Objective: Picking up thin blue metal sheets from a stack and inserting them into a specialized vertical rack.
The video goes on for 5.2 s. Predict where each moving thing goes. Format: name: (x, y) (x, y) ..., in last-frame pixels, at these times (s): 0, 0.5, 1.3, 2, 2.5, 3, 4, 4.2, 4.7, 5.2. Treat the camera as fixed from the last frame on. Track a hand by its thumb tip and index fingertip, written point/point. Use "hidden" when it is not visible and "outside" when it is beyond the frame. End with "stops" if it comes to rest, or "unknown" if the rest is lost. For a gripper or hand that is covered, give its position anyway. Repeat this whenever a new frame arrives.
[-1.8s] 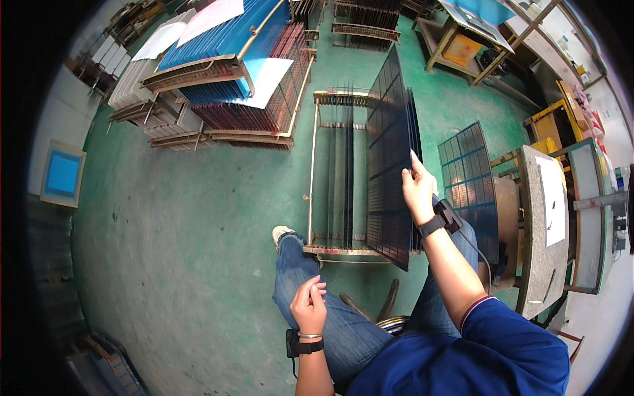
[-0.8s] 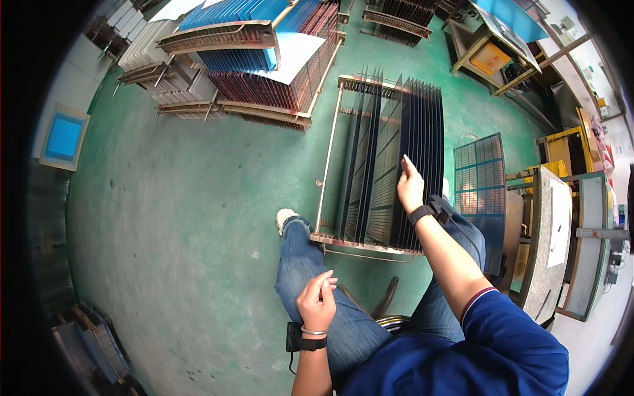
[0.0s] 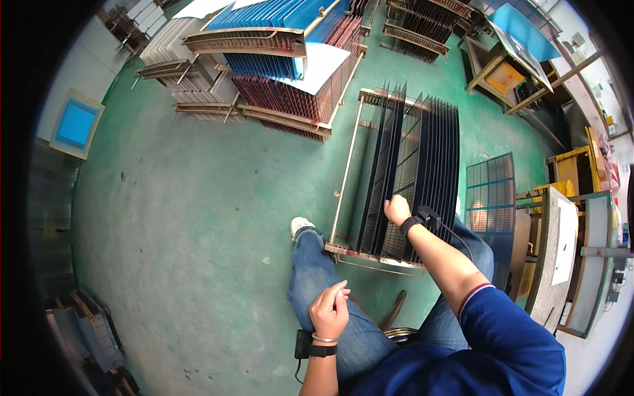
blue gridded metal sheet: (390, 178) (464, 182) (409, 274) (400, 270) (429, 273) (462, 313) (465, 276) (465, 273) (453, 291) (452, 360)
left hand: (337, 292)/(341, 284) (334, 288)/(341, 281) (264, 328)/(273, 317) (260, 325)/(276, 325) (245, 341)/(249, 328) (295, 377)/(270, 345) (274, 336)/(268, 317) (270, 332)/(267, 316) (251, 333)/(257, 324) (229, 390)/(223, 387)
right hand: (380, 202)/(386, 207) (532, 224)/(522, 217) (527, 267)/(518, 254) (498, 218)/(487, 218) (530, 229)/(523, 222) (555, 254)/(556, 241) (547, 261)/(546, 244) (548, 262)/(545, 246) (564, 257)/(547, 242) (573, 254)/(566, 245)

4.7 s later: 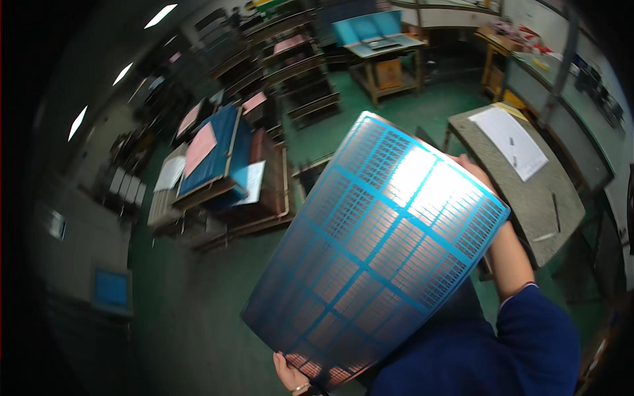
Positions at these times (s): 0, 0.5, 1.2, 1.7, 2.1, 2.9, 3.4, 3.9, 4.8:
blue gridded metal sheet: (371, 255) (354, 296) (380, 248) (347, 236) (365, 260) (381, 275) (377, 281) stops
pale green craft knife: (545, 237) (545, 237) (545, 237) (545, 237) (545, 237) (545, 237) (555, 233) (450, 226) (395, 240)
left hand: (277, 354)/(280, 348) (242, 369)/(238, 367) (277, 348)/(278, 337) (293, 342)/(295, 335) (285, 349)/(287, 341) (381, 315)/(378, 300) (396, 297)/(393, 282) stops
right hand: (457, 155)/(438, 162) (473, 143)/(459, 144) (466, 171)/(452, 168) (466, 168)/(442, 165) (466, 211)/(456, 218) (511, 236)/(506, 247) (550, 230)/(560, 230) (449, 229)/(445, 230) (406, 254)/(399, 225)

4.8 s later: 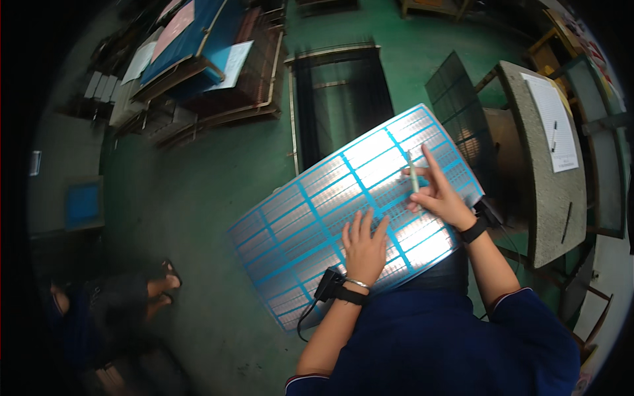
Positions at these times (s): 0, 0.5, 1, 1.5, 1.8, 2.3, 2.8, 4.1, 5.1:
pale green craft knife: (413, 176) (430, 204) (422, 226) (420, 229) (420, 229) (419, 230) (419, 229) (419, 229) (420, 211)
right hand: (417, 195)/(417, 155) (411, 201)/(400, 189) (403, 223)/(403, 219) (403, 228)/(403, 220) (402, 228)/(402, 220) (402, 227)/(402, 221) (403, 228)/(403, 221) (403, 228)/(402, 220) (400, 214)/(402, 214)

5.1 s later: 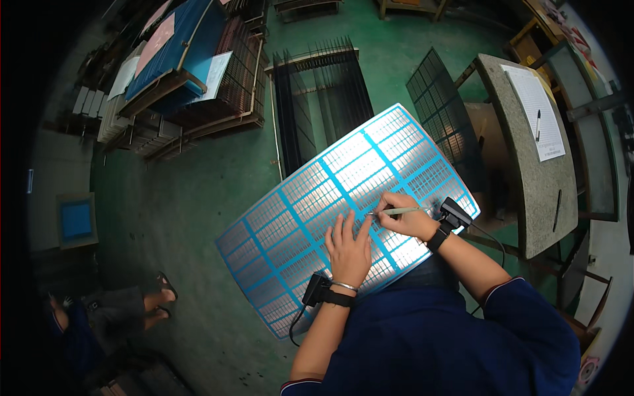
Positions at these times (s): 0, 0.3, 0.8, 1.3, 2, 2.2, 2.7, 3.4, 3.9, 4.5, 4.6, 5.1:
blue gridded metal sheet: (349, 212) (348, 212) (348, 213) (348, 213) (349, 212) (350, 212) (353, 213) (357, 213) (350, 214) (354, 213) (349, 216) (336, 225)
pale green craft knife: (398, 211) (397, 212) (397, 212) (395, 212) (396, 212) (395, 212) (395, 213) (501, 181) (550, 189) (545, 183) (539, 180) (547, 189)
right hand: (381, 215)/(383, 215) (381, 216)/(384, 216) (382, 217)/(385, 217) (382, 216)/(385, 215) (381, 216)/(384, 216) (381, 217)/(384, 216) (382, 217)/(385, 217) (485, 167)/(484, 158) (549, 189)/(555, 178) (555, 188)/(562, 175) (550, 177)/(555, 162) (442, 143)/(439, 132)

